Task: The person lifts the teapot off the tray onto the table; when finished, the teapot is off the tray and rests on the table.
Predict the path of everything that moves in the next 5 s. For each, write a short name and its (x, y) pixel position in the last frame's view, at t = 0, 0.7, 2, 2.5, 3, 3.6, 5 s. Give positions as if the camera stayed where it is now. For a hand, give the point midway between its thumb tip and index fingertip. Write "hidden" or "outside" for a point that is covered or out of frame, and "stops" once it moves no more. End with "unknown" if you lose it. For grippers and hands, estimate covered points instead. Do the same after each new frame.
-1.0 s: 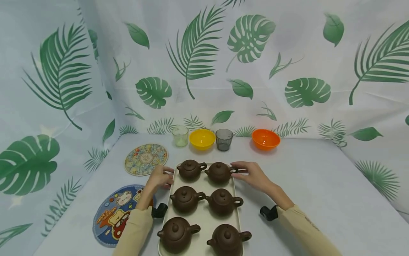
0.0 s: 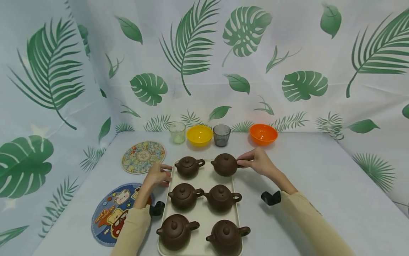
small brown clay teapot: (225, 164) (284, 165) (294, 170) stops
small brown clay teapot: (188, 166) (188, 166) (188, 166) (188, 166) (188, 167) (200, 161) (246, 165)
right hand: (244, 162) (305, 163) (239, 148) (210, 154) (206, 166) (219, 159) (265, 162)

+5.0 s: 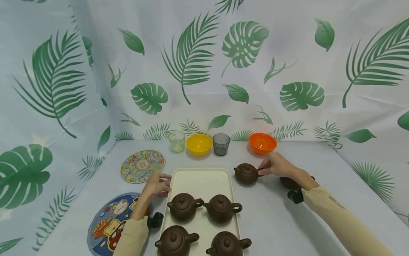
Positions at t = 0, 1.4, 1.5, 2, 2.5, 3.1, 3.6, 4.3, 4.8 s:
medium brown clay teapot: (220, 208) (220, 208) (221, 207) (249, 200) (294, 201) (305, 203) stops
right hand: (264, 170) (239, 208) (240, 208) (269, 196) (313, 199) (325, 201) (320, 190) (244, 178) (213, 187)

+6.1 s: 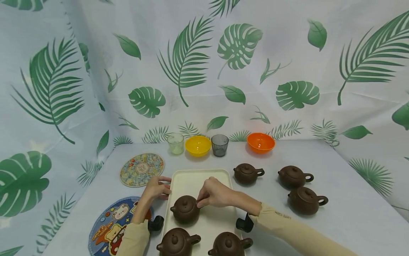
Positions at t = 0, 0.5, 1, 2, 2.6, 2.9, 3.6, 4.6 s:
medium brown clay teapot: (186, 209) (217, 194) (247, 197) (251, 200) stops
large brown clay teapot: (228, 247) (228, 247) (228, 247) (228, 247) (228, 247) (228, 247) (229, 247) (261, 234)
right hand: (204, 204) (236, 192) (265, 195) (268, 189) (255, 210) (251, 229) (249, 245) (281, 225)

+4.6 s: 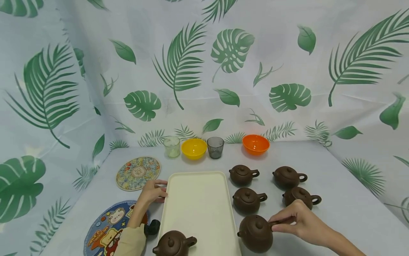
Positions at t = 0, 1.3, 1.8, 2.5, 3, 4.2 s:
large brown clay teapot: (256, 233) (312, 232) stops
right hand: (275, 224) (333, 227) (328, 217) (245, 220) (200, 231) (193, 238)

